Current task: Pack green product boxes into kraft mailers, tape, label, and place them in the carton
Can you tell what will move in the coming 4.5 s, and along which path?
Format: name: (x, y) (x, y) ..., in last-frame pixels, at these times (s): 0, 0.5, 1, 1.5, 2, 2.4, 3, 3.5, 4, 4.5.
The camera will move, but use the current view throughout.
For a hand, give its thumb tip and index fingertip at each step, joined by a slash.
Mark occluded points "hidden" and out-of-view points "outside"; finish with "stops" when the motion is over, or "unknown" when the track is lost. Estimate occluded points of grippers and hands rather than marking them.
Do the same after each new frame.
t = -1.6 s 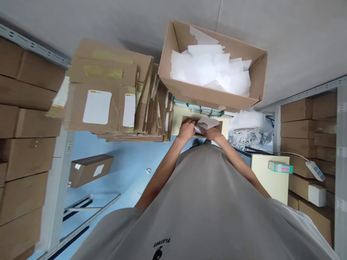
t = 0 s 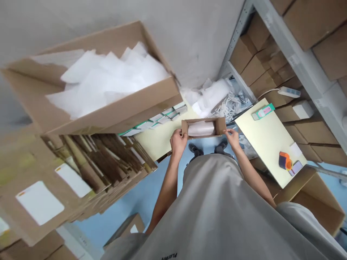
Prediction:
small kraft mailer box: (203, 128) (268, 130) (283, 133) (284, 135) (284, 135) (284, 135) (284, 135) (285, 135) (276, 133) (267, 130)
green product box: (263, 112) (263, 112) (263, 112) (262, 111) (276, 120) (290, 128) (272, 135) (273, 134) (273, 134) (265, 131)
white foam sheet: (201, 129) (258, 130) (271, 133) (268, 134) (268, 134) (268, 134) hidden hidden hidden hidden
left hand: (184, 133)/(183, 132) (247, 124)/(246, 123) (263, 124)/(261, 124) (256, 118)/(255, 110) unknown
right hand: (223, 129)/(224, 132) (276, 140)/(271, 144) (289, 144)/(283, 148) (287, 146)/(282, 147) (298, 145)/(294, 145) (311, 143)/(308, 141) (297, 163)/(297, 162) (293, 159)/(294, 159) (280, 144)/(277, 144) (277, 139)/(273, 141)

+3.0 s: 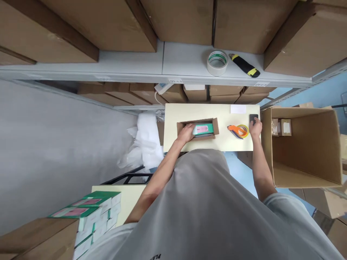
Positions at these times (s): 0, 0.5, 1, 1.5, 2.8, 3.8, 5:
small kraft mailer box: (198, 129) (200, 127) (198, 128) (180, 145) outside stops
green product box: (202, 129) (199, 129) (199, 129) (180, 146) outside stops
white foam sheet: hidden hidden hidden hidden hidden outside (110, 248)
left hand: (192, 135)/(197, 126) (184, 129)/(183, 122) (180, 132)/(179, 132) (160, 154)/(160, 155) outside outside outside
right hand: (251, 121)/(253, 117) (246, 119)/(250, 115) (214, 130)/(215, 130) (199, 139)/(202, 140) outside outside outside

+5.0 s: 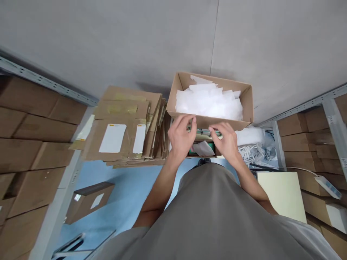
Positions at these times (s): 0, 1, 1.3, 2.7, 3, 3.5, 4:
small kraft mailer box: (202, 149) (202, 149) (202, 149) (202, 149) (202, 149) (210, 153) (250, 182)
green product box: (194, 149) (194, 149) (194, 149) (194, 149) (194, 149) (200, 154) (238, 174)
white foam sheet: hidden (207, 97) (211, 100) (205, 148) (205, 147) (211, 153) (246, 181)
left hand: (194, 121)/(197, 118) (201, 78)/(204, 77) (202, 101)/(202, 100) (198, 151)/(200, 149) (189, 149)/(186, 144) (191, 154)/(192, 153) (232, 168)/(232, 168)
right hand: (210, 130)/(206, 129) (215, 109)/(213, 107) (210, 113)/(222, 94) (210, 149)/(210, 144) (223, 149)/(225, 147) (228, 159)/(227, 160) (260, 199)/(257, 199)

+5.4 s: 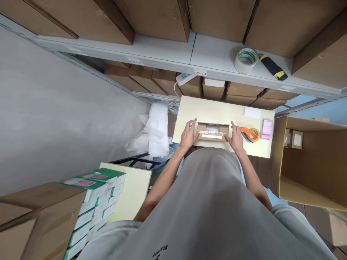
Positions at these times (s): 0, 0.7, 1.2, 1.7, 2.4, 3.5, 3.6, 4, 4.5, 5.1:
orange and blue tape dispenser: (250, 134) (250, 134) (250, 134) (249, 133) (238, 125) (215, 130) (216, 131) (223, 132) (226, 135) (223, 138)
left hand: (197, 133)/(196, 120) (199, 130)/(197, 129) (198, 128)/(197, 127) (191, 124)/(192, 123) (214, 131)/(215, 132) (205, 129)/(207, 123) (206, 132)/(208, 126) (204, 139)/(207, 133) (202, 149)/(205, 146) (201, 149)/(202, 146)
right hand: (226, 133)/(229, 123) (226, 130)/(229, 130) (224, 128)/(225, 130) (244, 137)/(248, 135) (235, 130)/(236, 128) (213, 140)/(214, 133) (216, 141)/(216, 133) (226, 141)/(219, 134) (227, 142)/(222, 137) (222, 145)/(219, 140)

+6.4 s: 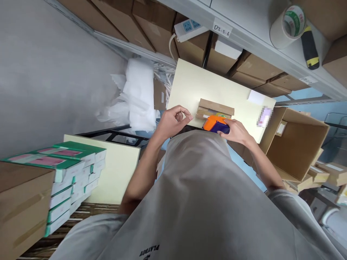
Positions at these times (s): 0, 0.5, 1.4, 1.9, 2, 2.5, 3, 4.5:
orange and blue tape dispenser: (217, 125) (216, 112) (214, 113) (214, 113) (214, 113) (212, 113) (245, 118) (248, 118)
left hand: (193, 116)/(188, 117) (196, 104)/(192, 107) (201, 107)/(198, 111) (198, 109)/(195, 109) (198, 108)/(197, 109) (201, 109)/(199, 109) (199, 107)/(196, 108) (198, 107)/(196, 107)
right hand: (218, 131)/(221, 126) (212, 115)/(222, 117) (208, 120)/(217, 115) (208, 117)/(218, 116) (208, 117)/(218, 115) (207, 117)/(218, 116) (239, 121)/(246, 124) (242, 117)/(246, 120)

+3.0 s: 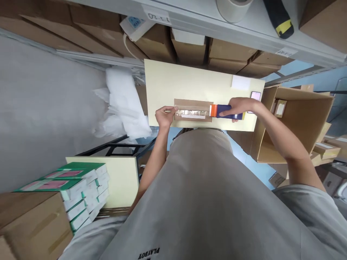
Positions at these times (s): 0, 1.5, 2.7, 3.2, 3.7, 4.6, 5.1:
small kraft mailer box: (194, 110) (194, 110) (194, 110) (195, 108) (195, 108) (195, 104) (195, 104)
orange and blue tape dispenser: (226, 111) (235, 107) (230, 107) (231, 108) (231, 108) (231, 108) (230, 104)
left hand: (176, 107)/(175, 108) (175, 107)/(174, 108) (177, 109)/(174, 106) (188, 108)/(176, 103) (178, 108)/(176, 107) (185, 122)/(181, 113) (203, 129)/(199, 124)
right hand: (217, 116)/(230, 116) (228, 107)/(234, 109) (226, 112)/(228, 108) (198, 108)/(211, 101) (212, 106)/(211, 104) (207, 121)/(208, 115) (225, 112)/(230, 104)

